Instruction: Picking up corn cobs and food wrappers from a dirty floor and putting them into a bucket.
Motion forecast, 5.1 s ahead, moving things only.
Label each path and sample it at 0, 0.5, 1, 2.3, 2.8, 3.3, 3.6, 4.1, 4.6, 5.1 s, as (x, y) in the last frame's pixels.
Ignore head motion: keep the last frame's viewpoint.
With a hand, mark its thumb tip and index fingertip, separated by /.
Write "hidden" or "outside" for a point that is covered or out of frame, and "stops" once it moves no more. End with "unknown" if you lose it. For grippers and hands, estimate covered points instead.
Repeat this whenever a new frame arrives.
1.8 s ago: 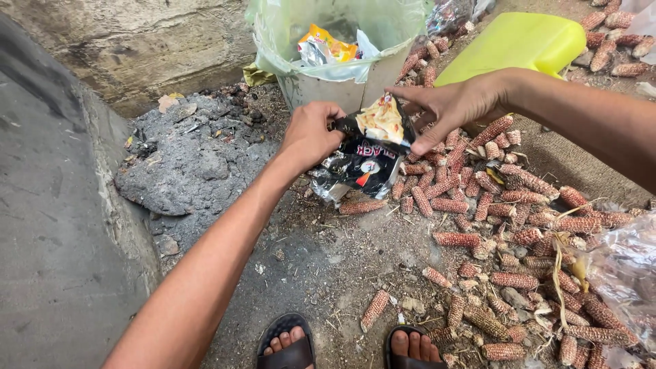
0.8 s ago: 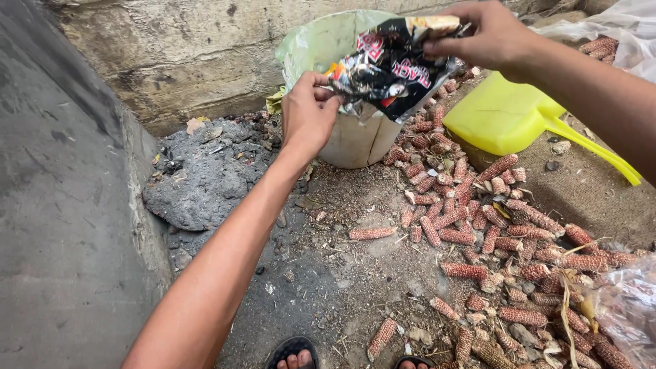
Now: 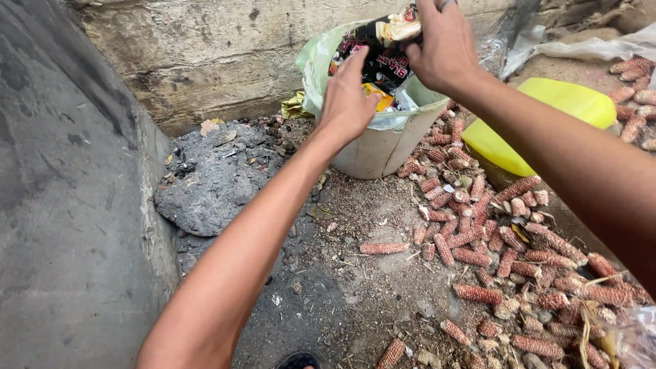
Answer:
black snack wrapper: (379, 49) (361, 58) (347, 77) (376, 85) stops
left hand: (378, 95)/(363, 45) (364, 96)/(362, 59) (367, 100)/(368, 89) (344, 64)/(348, 53) (299, 43)/(302, 28) (237, 113)/(239, 80) (236, 123)/(233, 80) (235, 136)/(228, 91) (264, 134)/(264, 96) (260, 133)/(271, 109)
right hand: (410, 45)/(419, 1) (383, 68)/(391, 29) (389, 109)/(390, 105) (419, 69)/(424, 54) (324, 42)/(322, 26) (272, 109)/(261, 85) (267, 135)/(254, 102) (276, 128)/(269, 100) (290, 117)/(288, 110) (294, 112)/(294, 109)

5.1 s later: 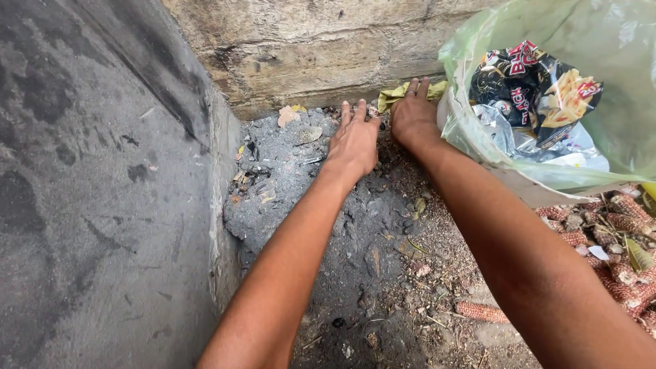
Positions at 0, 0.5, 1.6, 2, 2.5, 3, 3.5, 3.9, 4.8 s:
crumpled yellow paper: (408, 94) (403, 93) (373, 104) (408, 131) (470, 133) (519, 117) (544, 106) (551, 116) (599, 102)
left hand: (357, 153)/(378, 121) (362, 147)/(361, 122) (361, 128)/(332, 106) (392, 121)/(375, 124) (443, 118)/(437, 107) (513, 115)/(504, 105) (573, 151)/(539, 89) (555, 135)/(557, 118) (617, 123)/(613, 122)
right hand: (400, 119)/(399, 112) (395, 109)/(398, 109) (391, 111)/(390, 92) (423, 96)/(414, 91) (497, 204)/(516, 52) (542, 156)/(548, 132) (554, 132)/(592, 126) (569, 206)/(590, 93) (641, 189)/outside

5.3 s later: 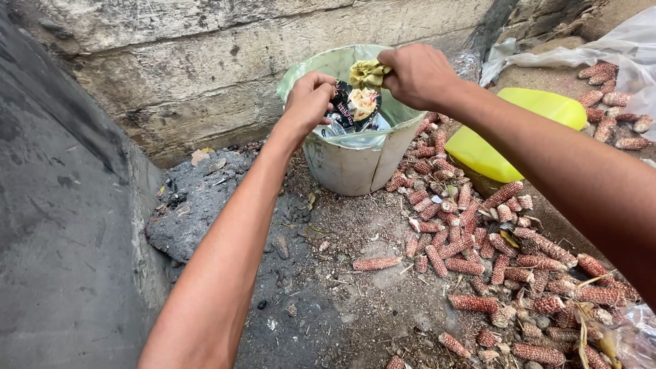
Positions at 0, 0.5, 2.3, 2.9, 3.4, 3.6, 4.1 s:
crumpled yellow paper: (368, 74) (358, 97) (358, 121) stops
left hand: (329, 89)/(335, 83) (340, 110)/(337, 88) (428, 111)/(439, 83) (504, 167)/(513, 147) (554, 197)/(552, 165) (528, 171)/(530, 156) (552, 200)/(549, 199)
right hand: (389, 75)/(395, 75) (382, 101)/(374, 79) (471, 113)/(460, 86) (608, 181)/(597, 154) (622, 207)/(614, 181) (620, 198)/(607, 176) (650, 232)/(635, 209)

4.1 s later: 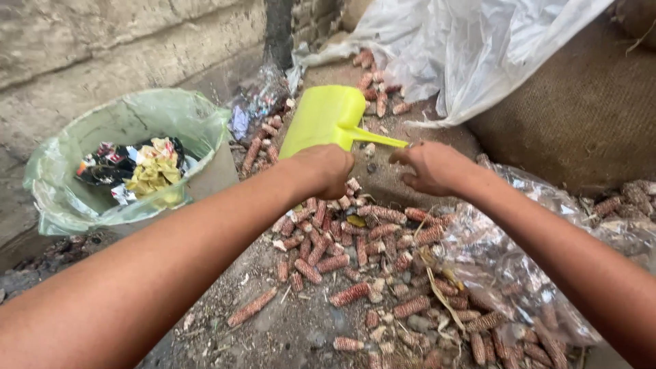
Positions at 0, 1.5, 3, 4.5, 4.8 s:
clear plastic wrapper: (533, 256) (521, 255) (432, 172) (270, 86) (181, 81)
left hand: (331, 186)/(332, 184) (409, 213)/(402, 175) (431, 104)/(409, 78) (259, 73)/(247, 67) (178, 79)/(170, 74)
right hand: (406, 176)/(394, 162) (512, 163)/(496, 153) (483, 173)/(489, 174) (272, 116)/(273, 33) (192, 114)/(173, 43)

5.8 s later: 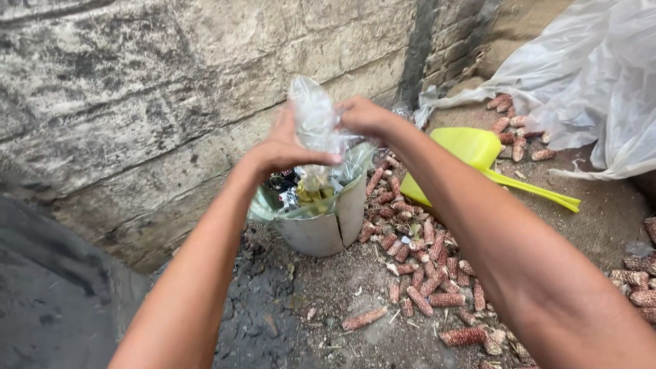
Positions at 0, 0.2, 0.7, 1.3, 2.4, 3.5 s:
clear plastic wrapper: (318, 125) (319, 120) (306, 119) (311, 142) (330, 142) (326, 155)
left hand: (333, 166)/(281, 98) (349, 172)/(293, 100) (323, 131)/(293, 146) (325, 149)/(323, 154) (359, 184)/(318, 117) (332, 174)/(329, 165)
right hand: (336, 126)/(326, 127) (333, 125)/(323, 126) (308, 110)/(310, 82) (321, 190)/(298, 120) (322, 149)/(315, 143) (304, 146)/(313, 148)

